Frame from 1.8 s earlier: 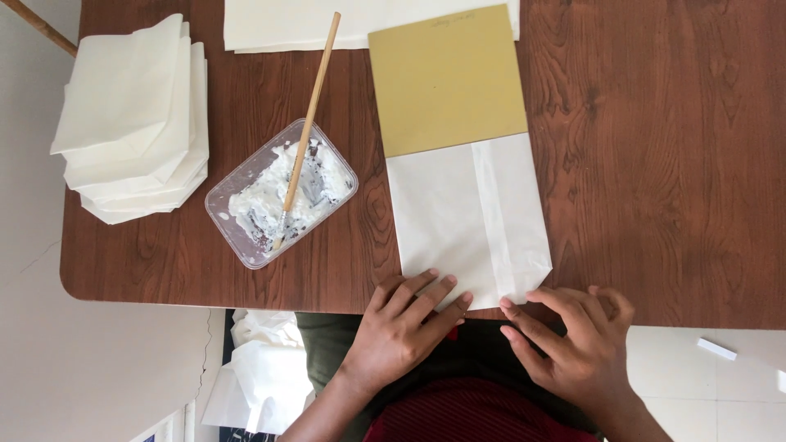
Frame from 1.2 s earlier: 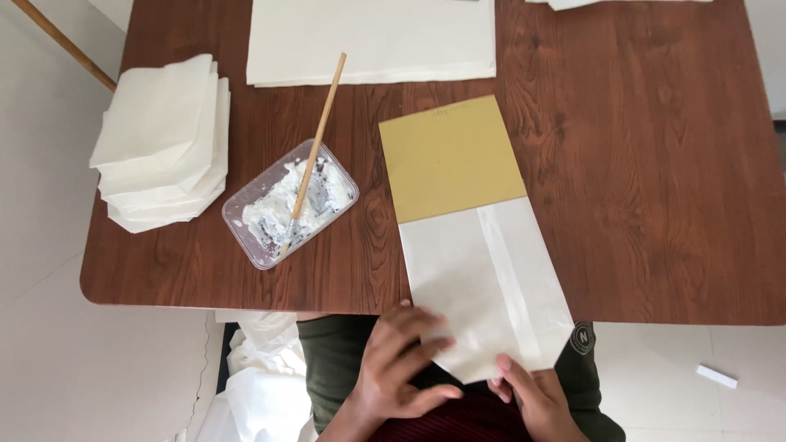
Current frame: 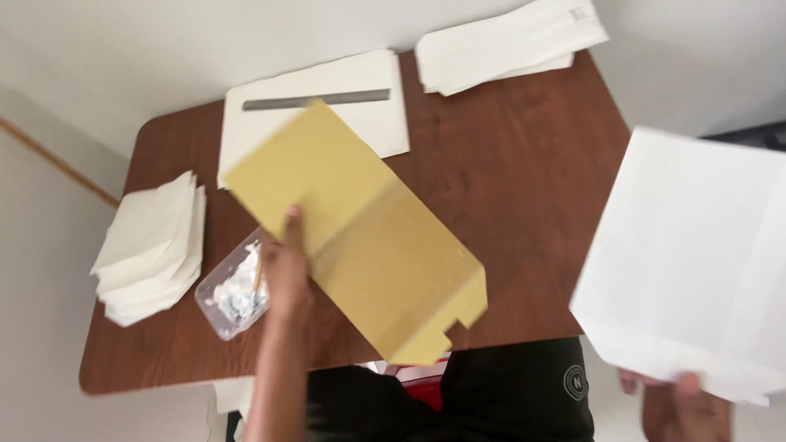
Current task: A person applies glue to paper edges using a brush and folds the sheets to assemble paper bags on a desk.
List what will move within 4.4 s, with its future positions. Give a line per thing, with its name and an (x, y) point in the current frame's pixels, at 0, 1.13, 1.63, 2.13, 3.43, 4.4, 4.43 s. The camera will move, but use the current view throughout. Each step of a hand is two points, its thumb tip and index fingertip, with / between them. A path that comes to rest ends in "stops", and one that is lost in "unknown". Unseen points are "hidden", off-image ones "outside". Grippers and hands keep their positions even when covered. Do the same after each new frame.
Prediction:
white paper bag: hidden (319, 241) (117, 222) (143, 225) stops
yellow cardboard template: (356, 227) (414, 228) stops
steel ruler: (317, 99) (317, 99) (317, 99) (317, 99) (324, 108) (329, 117) (329, 116)
white paper sheet: (332, 88) (332, 88) (332, 88) (332, 88) (313, 123) hidden hidden
left hand: (294, 196)/(290, 199) (263, 357)/(285, 362) (77, 278)/(97, 290) (157, 229)/(149, 247) (195, 134)/(194, 136) unknown

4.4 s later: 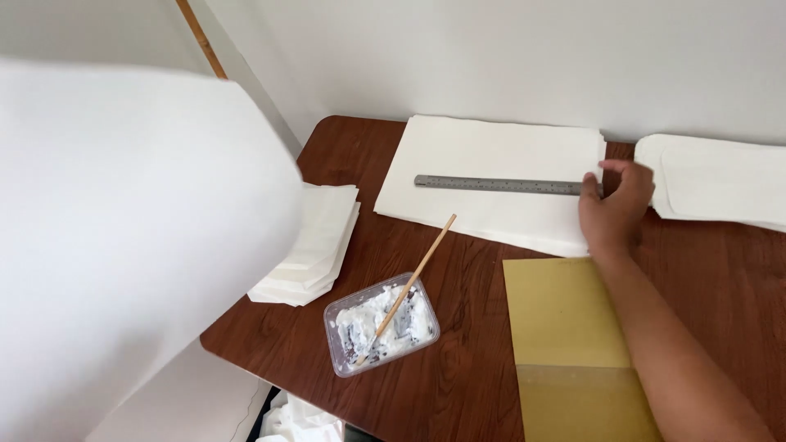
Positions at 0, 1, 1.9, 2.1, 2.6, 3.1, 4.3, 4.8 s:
yellow cardboard template: (577, 363) outside outside outside (763, 419) (615, 366) (592, 350) (595, 328)
white paper sheet: hidden hidden outside outside (529, 433) (505, 410) stops
right hand: (594, 177)/(603, 166) outside outside outside outside outside outside outside

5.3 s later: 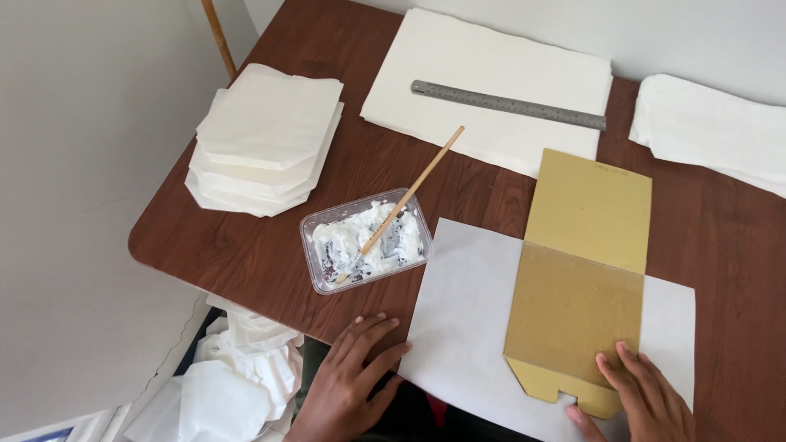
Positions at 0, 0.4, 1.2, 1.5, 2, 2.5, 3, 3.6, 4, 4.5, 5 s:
white paper sheet: (491, 325) (487, 333) (570, 338) (569, 342) (567, 360) (569, 351) (565, 351) (566, 350) (562, 344) (561, 336) (563, 345)
left hand: (403, 373)/(409, 344) (403, 395)/(404, 398) outside (581, 435)/(605, 431) (543, 373)/(582, 314) (544, 370)/(581, 309) (538, 367)/(576, 309) (540, 367)/(574, 308) (541, 361)/(573, 301) stops
right hand: (572, 407)/(605, 355) (568, 416)/(595, 359) (639, 404)/(631, 356) (609, 410)/(612, 365) (618, 432)/(635, 371) (609, 421)/(622, 369) (607, 424)/(610, 382) (620, 424)/(613, 383) (638, 423)/(610, 378) (590, 419)/(581, 387) outside/(493, 390)

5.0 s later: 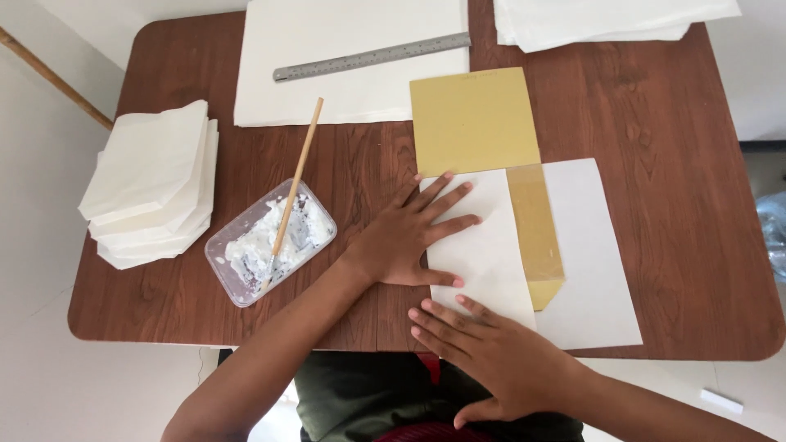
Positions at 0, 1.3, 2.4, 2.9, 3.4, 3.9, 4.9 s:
white paper sheet: (489, 260) (505, 250) stops
wooden glue brush: (293, 193) (293, 193) (354, 233) (327, 198) (323, 246) (516, 177) (634, 92)
left hand: (461, 283)/(480, 219) (466, 294)/(478, 214) (421, 193)/(440, 168) (467, 293)/(474, 206) (439, 222)/(423, 171) (465, 283)/(482, 213) (505, 276)/(488, 173)
right hand: (448, 430)/(414, 328) (412, 222)/(416, 230) (330, 238)/(330, 241) (316, 178)/(329, 201) (308, 248)/(319, 246) (556, 169)/(555, 182) (692, 63)/(654, 90)

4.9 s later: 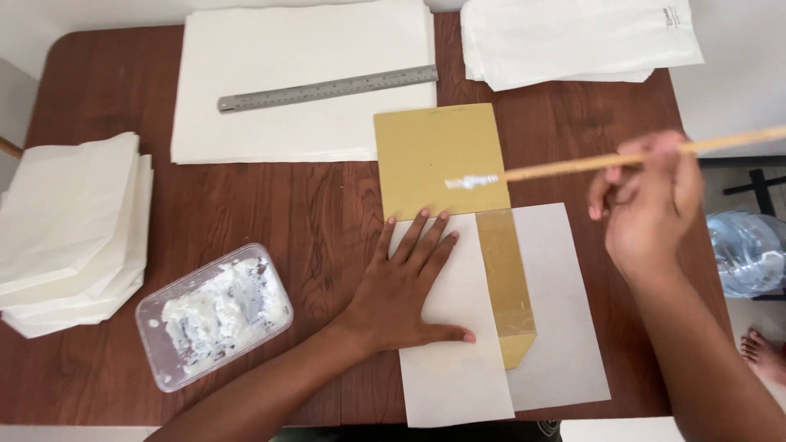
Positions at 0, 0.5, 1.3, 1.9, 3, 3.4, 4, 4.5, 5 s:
wooden glue brush: (608, 161) (601, 268) (611, 244) (591, 271) (582, 275) (592, 255) (586, 289) (592, 226) (594, 277)
right hand: (669, 142)/(627, 160) (630, 286)/(594, 268) (652, 213)/(633, 236) (586, 271)/(568, 254) (581, 279)/(558, 267) (616, 225)/(590, 244) (585, 296)/(558, 283) (595, 214)/(574, 236) (597, 264)/(585, 283)

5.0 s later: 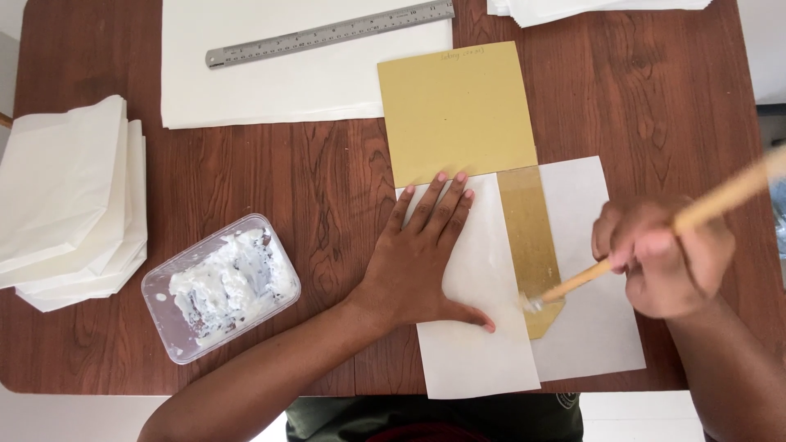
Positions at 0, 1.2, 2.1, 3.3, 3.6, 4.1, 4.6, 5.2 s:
wooden glue brush: (639, 246) (646, 259) (617, 198) (619, 212) (646, 315) (656, 264) (640, 301) (694, 330)
right hand: (647, 233)/(627, 253) (631, 259)/(595, 261) (622, 178)/(599, 221) (610, 217)/(592, 255) (663, 324)/(626, 311) (638, 276)/(629, 298) (649, 324)/(608, 283) (672, 340)/(636, 344)

